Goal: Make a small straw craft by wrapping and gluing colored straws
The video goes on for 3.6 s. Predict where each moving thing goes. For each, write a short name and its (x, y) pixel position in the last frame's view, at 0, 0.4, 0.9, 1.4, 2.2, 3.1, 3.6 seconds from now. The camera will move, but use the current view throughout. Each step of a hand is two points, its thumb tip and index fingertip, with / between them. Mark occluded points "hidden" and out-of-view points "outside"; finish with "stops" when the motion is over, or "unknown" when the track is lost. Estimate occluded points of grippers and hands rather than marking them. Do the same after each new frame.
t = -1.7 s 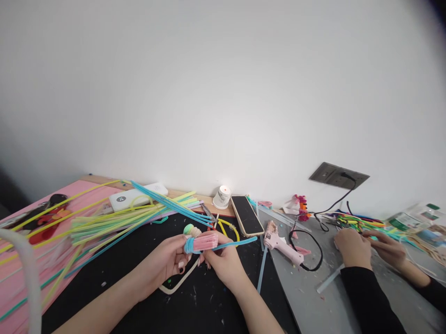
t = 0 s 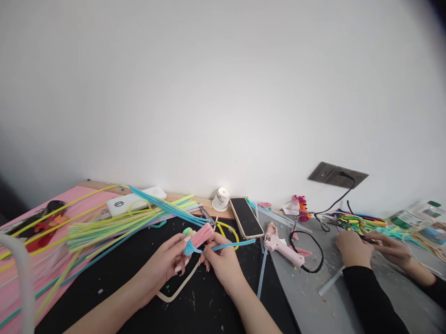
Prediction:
pink straw bundle wrapped with a blue straw: (199, 239) (198, 238) (199, 249) (209, 235) (201, 238) (194, 233) (201, 250)
left hand: (194, 236)/(191, 247) (193, 241)/(194, 251) (193, 252)/(182, 269) (193, 240)/(196, 233) (193, 251)/(195, 239) (186, 245)/(188, 235) (192, 256)/(197, 253)
right hand: (202, 246)/(202, 244) (204, 243)/(200, 240) (197, 256)/(195, 255) (208, 240)/(208, 246) (201, 244)/(205, 228) (202, 251)/(191, 257) (212, 239)/(210, 250)

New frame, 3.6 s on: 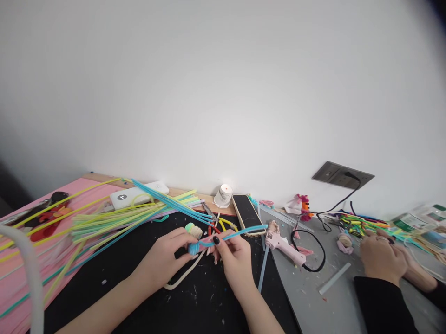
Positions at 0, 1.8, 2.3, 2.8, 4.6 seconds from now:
pink straw bundle wrapped with a blue straw: (203, 245) (201, 234) stops
pink hot glue gun: (280, 243) (283, 217) (226, 241) (222, 240) (222, 242)
left hand: (194, 251)/(199, 248) (193, 245)/(192, 237) (188, 242)/(192, 236) (188, 241)/(192, 236) (185, 240)/(191, 235)
right hand: (215, 235)/(213, 246) (279, 228)/(283, 220) (221, 252)/(214, 237) (220, 252)/(211, 238) (218, 249)/(213, 237)

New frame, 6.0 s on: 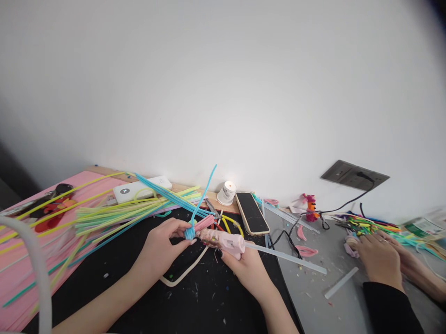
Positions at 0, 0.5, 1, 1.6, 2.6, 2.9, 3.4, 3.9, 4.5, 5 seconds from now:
pink straw bundle wrapped with a blue straw: (199, 227) (199, 226) (199, 225) (199, 223) (196, 218) (196, 219) (198, 222) (207, 234) (201, 230) (198, 227)
pink hot glue gun: (224, 241) (224, 241) (225, 241) (226, 241) (252, 225) (277, 223) (284, 242) (288, 247) stops
left hand: (193, 239)/(193, 230) (194, 239)/(191, 229) (197, 238)/(193, 229) (197, 236)/(194, 228) (193, 230)/(190, 223) (195, 231)/(190, 224) (195, 236)/(191, 227) (193, 244)/(197, 240) (196, 242)/(194, 234) (198, 238)/(193, 233)
right hand: (221, 250)/(212, 236) (226, 248)/(222, 242) unknown

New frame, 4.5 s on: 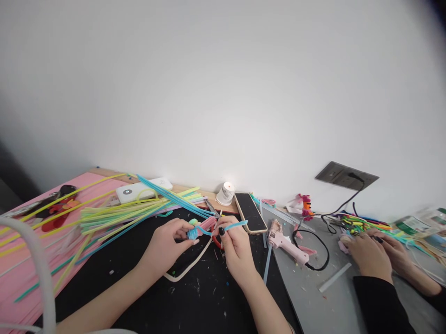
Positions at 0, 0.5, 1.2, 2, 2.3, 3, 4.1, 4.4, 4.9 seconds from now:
pink straw bundle wrapped with a blue straw: (202, 228) (200, 225) (199, 220) (200, 218) (201, 220) (202, 223) (204, 233) stops
left hand: (197, 240)/(195, 233) (199, 236)/(194, 231) (196, 230)/(195, 226) (190, 225)/(193, 225) (191, 225)/(195, 222) (193, 228)/(197, 223) (196, 233)/(200, 229) (195, 235)/(201, 234) (200, 231)/(202, 238)
right hand: (224, 229)/(214, 237) (216, 236)/(206, 245) (215, 234)/(207, 245) (213, 232)/(203, 239) (212, 232)/(202, 238) (211, 232)/(202, 239) (207, 240)/(213, 242) (205, 244)/(212, 226) (205, 244)/(208, 237)

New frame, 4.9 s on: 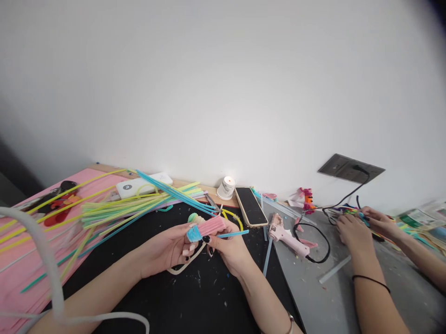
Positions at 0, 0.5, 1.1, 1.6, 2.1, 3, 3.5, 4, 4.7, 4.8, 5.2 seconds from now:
pink hot glue gun: (284, 236) (284, 236) (284, 236) (284, 236) (284, 236) (280, 231) (283, 222) (263, 215) (229, 229) stops
left hand: (199, 225)/(202, 232) (202, 234)/(202, 219) (199, 235)/(201, 224) (199, 230)/(198, 222) (198, 233)/(204, 229) (194, 229)/(196, 222) (192, 228)/(197, 223) (191, 229)/(196, 224) (195, 231)/(200, 226) stops
right hand: (205, 238)/(208, 231) (208, 231)/(210, 226) (205, 231)/(207, 225) (209, 227)/(222, 215) (214, 224)/(214, 227) (285, 234)/(286, 223) (283, 233)/(288, 225) (255, 222)/(252, 221) (227, 235)/(223, 233) stops

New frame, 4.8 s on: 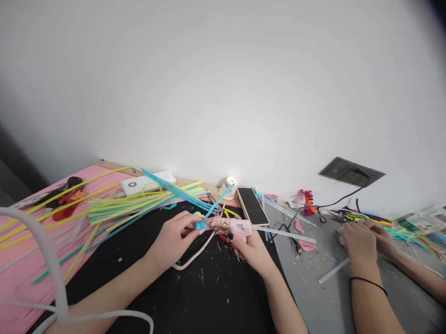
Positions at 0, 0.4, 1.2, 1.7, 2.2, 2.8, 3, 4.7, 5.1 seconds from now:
pink straw bundle wrapped with a blue straw: (206, 224) (206, 224) (205, 221) (206, 218) (206, 218) (205, 218) (205, 218) (206, 215) (202, 208)
pink hot glue gun: (233, 227) (233, 227) (232, 227) (232, 227) (232, 228) (232, 228) (232, 228) hidden (242, 222)
left hand: (199, 229)/(204, 225) (199, 229)/(204, 225) (199, 227)/(203, 222) (200, 226)/(200, 221) (199, 226)/(199, 219) (200, 223)/(197, 218) (201, 222)/(197, 218) (198, 218)/(199, 219) (193, 213)/(193, 212)

